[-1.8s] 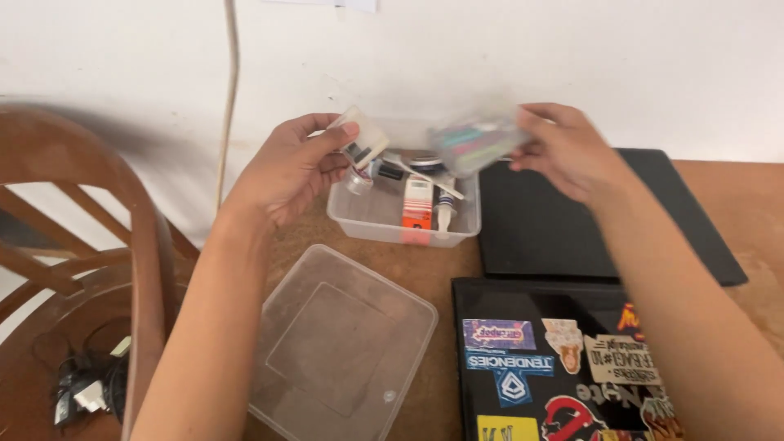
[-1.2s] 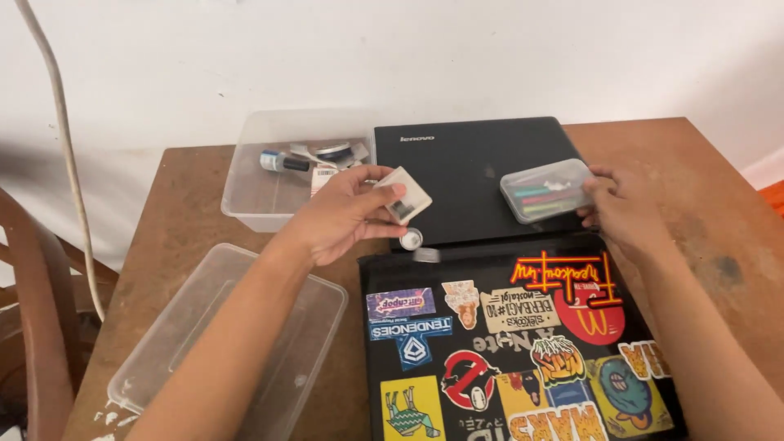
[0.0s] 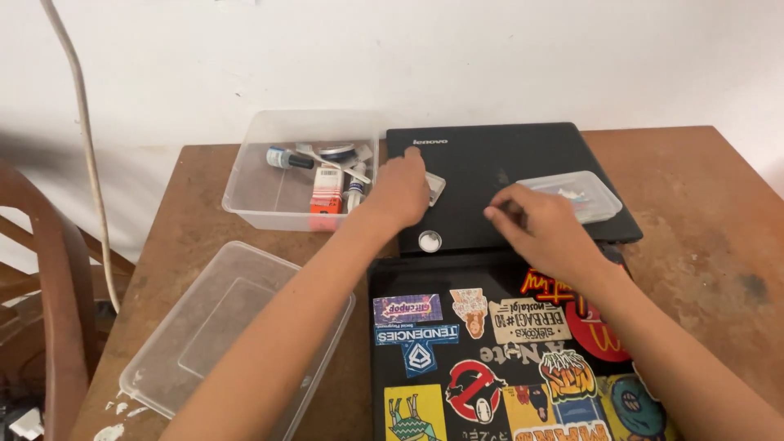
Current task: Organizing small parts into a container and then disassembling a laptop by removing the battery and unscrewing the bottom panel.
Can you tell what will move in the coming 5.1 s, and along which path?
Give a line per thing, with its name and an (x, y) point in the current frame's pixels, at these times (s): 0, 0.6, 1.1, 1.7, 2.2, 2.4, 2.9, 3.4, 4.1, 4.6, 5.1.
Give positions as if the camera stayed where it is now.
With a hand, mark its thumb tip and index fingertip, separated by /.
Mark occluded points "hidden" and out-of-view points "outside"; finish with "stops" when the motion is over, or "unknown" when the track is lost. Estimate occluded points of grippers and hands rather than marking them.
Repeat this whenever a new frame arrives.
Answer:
clear plastic container lid: (233, 337) (233, 337) (233, 337) (233, 337) (233, 337) (233, 337) (233, 337) (233, 337) (233, 337) (233, 337) (294, 340)
small round white jar cap: (430, 241) (439, 246) (447, 238) (448, 245) (449, 246) (451, 246) (455, 241) stops
tiny clear round jar: hidden (481, 230) (483, 233) (483, 229) (483, 226) (485, 225) (496, 229) (502, 231) (494, 228) (493, 226) hidden
round Nivea Men tin: (336, 152) (336, 152) (336, 152) (336, 152) (336, 152) (336, 152) (336, 152) (363, 161) (309, 197) (309, 206) (309, 206)
left hand: (417, 182)/(412, 164) (436, 254)/(437, 229) (446, 252)/(450, 226) (445, 261)/(451, 232) (444, 259)/(449, 231) (449, 250)/(453, 228) (318, 158)/(325, 156) (348, 169)/(359, 166) (277, 205)/(294, 207) (266, 198)/(248, 207) (313, 263)/(274, 249)
right hand: (494, 216)/(494, 208) (475, 251)/(476, 218) (478, 241)/(467, 226) (463, 256)/(456, 251) (501, 228)/(494, 222) (500, 229)/(495, 223) (510, 234)/(510, 218) (513, 240)/(509, 224) (506, 239)/(500, 224) (508, 237)/(500, 221) (420, 197)/(418, 195)

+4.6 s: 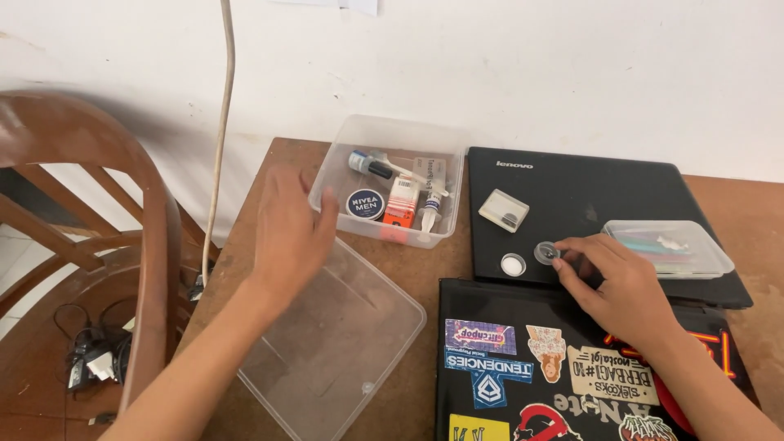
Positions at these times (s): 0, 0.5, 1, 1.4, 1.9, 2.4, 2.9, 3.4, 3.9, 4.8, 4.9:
large clear plastic container: (390, 181) (390, 181) (414, 184) (408, 182) (402, 184) (467, 155) (458, 164) (382, 177) (399, 176) (398, 182) (395, 182)
clear plastic container lid: (325, 337) (339, 332) (355, 339) (357, 203) (311, 196) (293, 199) (346, 205) (351, 200) (332, 188) (325, 162) (362, 172)
left hand: (324, 191)/(306, 197) (356, 259)/(321, 240) (333, 245)/(332, 252) (300, 157)/(298, 146) (251, 164)/(253, 158) (228, 174)/(220, 162) (288, 179)/(287, 167) (298, 168)/(290, 152) (268, 161)/(262, 152) (260, 133)/(260, 122) (291, 141)/(305, 121)
right hand: (560, 266)/(555, 248) (474, 212)/(472, 209) (475, 183)/(469, 174) (475, 175)/(469, 159) (465, 199)/(477, 157) (536, 162)/(543, 132) (521, 176)/(526, 141) (444, 188)/(452, 154) (469, 183)/(475, 154) (474, 175)/(469, 166) (482, 174)/(470, 171)

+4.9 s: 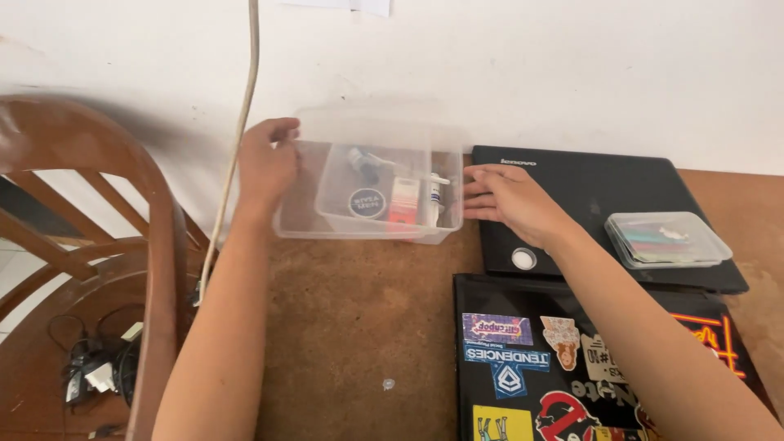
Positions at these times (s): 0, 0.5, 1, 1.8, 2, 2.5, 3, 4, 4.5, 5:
large clear plastic container: (390, 184) (387, 186) (387, 183) (383, 186) (377, 182) (346, 178) (356, 184) stops
clear plastic container lid: (355, 174) (385, 177) (386, 173) (383, 175) (377, 173) (344, 168) (356, 173) stops
small whitish plastic case: (515, 208) (515, 208) (515, 208) (515, 208) (515, 208) (515, 208) (487, 209) (336, 173) (329, 178) (315, 178)
clear case of colorful tools: (668, 240) (668, 240) (668, 240) (668, 240) (668, 240) (668, 240) (615, 238) (416, 159) (386, 148) (376, 157)
left hand: (284, 145)/(297, 124) (322, 156)/(327, 118) (320, 170)/(318, 161) (333, 187)/(320, 158) (350, 177)/(313, 154) (335, 150)/(320, 138) (455, 227)/(480, 187) (333, 184)/(317, 149) (320, 193)/(307, 164) (316, 185)/(301, 160)
right hand: (476, 174)/(463, 172) (451, 207)/(461, 181) (444, 199)/(456, 178) (433, 205)/(437, 185) (421, 206)/(431, 181) (571, 190)/(569, 168) (619, 267)/(600, 216) (412, 177)/(420, 140) (404, 155)/(414, 121) (452, 179)/(458, 144)

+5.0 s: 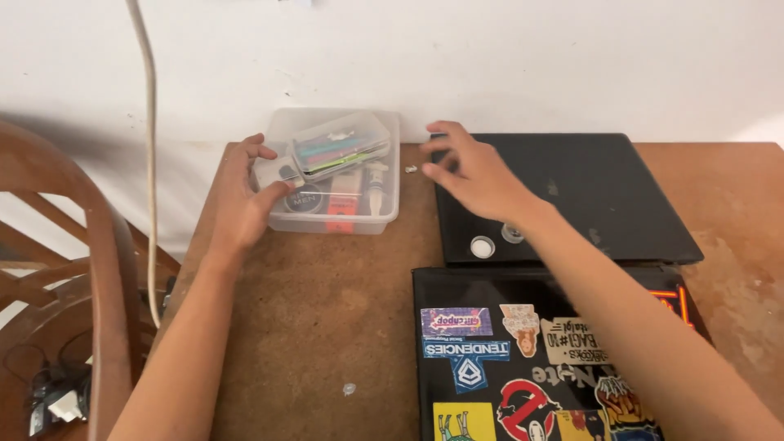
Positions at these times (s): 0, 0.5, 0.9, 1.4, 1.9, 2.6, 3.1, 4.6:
black Lenovo laptop: (556, 198) (556, 198) (556, 198) (532, 198) (564, 202) (710, 235) (722, 233) outside
left hand: (289, 182)/(272, 158) (203, 191)/(223, 181) (404, 287)/(398, 260) (430, 205)/(412, 202) (458, 207)/(452, 208) (570, 212)/(576, 216) (422, 270)/(407, 230) (253, 230)/(229, 215)
right hand: (427, 166)/(430, 131) (522, 257)/(516, 208) (513, 235)/(506, 203) (638, 210)/(663, 219) (656, 209)/(648, 230) outside outside (782, 200)/outside

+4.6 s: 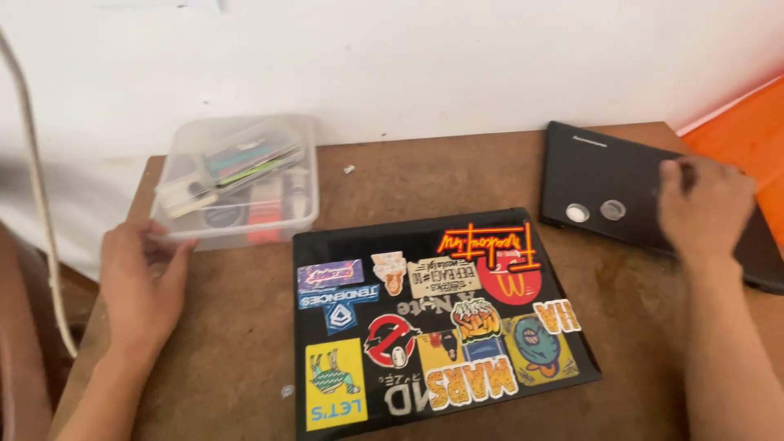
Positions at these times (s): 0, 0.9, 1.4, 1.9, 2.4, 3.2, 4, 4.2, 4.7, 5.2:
small round white jar cap: (577, 213) hidden hidden hidden hidden (523, 169) (313, 221) (312, 218) (284, 230) (248, 244)
tiny clear round jar: (612, 211) (597, 216) (531, 209) (506, 181) (492, 165) hidden hidden hidden hidden (259, 239)
sticker-covered black laptop: (435, 321) (455, 318) (457, 290) (447, 274) (448, 291) (462, 285) stops
left hand: (188, 242)/(158, 229) (351, 304)/(316, 278) (435, 378)/(385, 287) (429, 371)/(413, 300) (437, 391)/(418, 317) (430, 388)/(411, 315) (271, 313)/(247, 305) (279, 291)/(262, 299) (291, 239)/(297, 230) (282, 252)/(280, 237)
right hand: (669, 163)/(682, 164) (587, 202)/(596, 217) (509, 199)/(535, 208) (473, 168)/(496, 172) (489, 151)/(496, 151) (520, 162)/(531, 136) (320, 224)/(316, 197) (328, 201)/(332, 180) (338, 209)/(332, 167) (399, 190)/(402, 145)

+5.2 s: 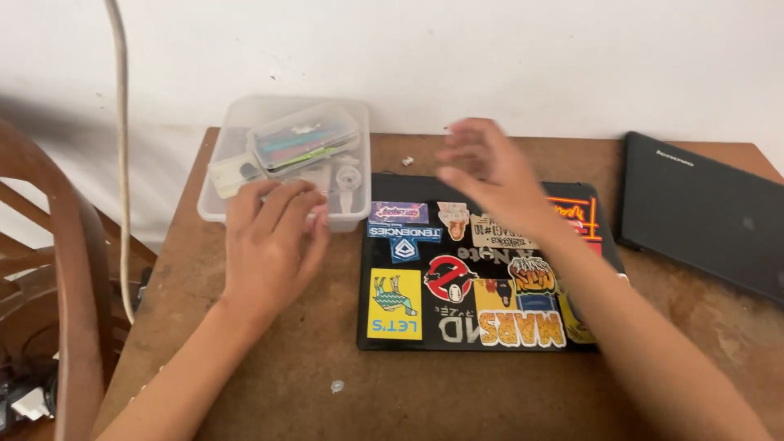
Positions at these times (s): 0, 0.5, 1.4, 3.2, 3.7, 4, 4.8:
small round white jar cap: (295, 195) (267, 203) stops
black Lenovo laptop: (708, 211) (707, 222) (693, 226) (706, 279) (712, 280) stops
sticker-covered black laptop: (490, 261) (473, 266) (454, 255) (472, 249) (478, 250) (474, 245) (480, 235)
left hand: (322, 215)/(322, 199) (413, 360)/(415, 288) (397, 330)/(396, 268) (423, 323)/(407, 269) (408, 320)/(397, 273) (405, 315)/(386, 273) (407, 303)/(387, 260)
right hand: (442, 173)/(453, 129) (708, 229)/(727, 219) (762, 229)/outside (744, 218)/outside (538, 253)/(540, 201) (499, 323)/(497, 248) (507, 307)/(508, 243)

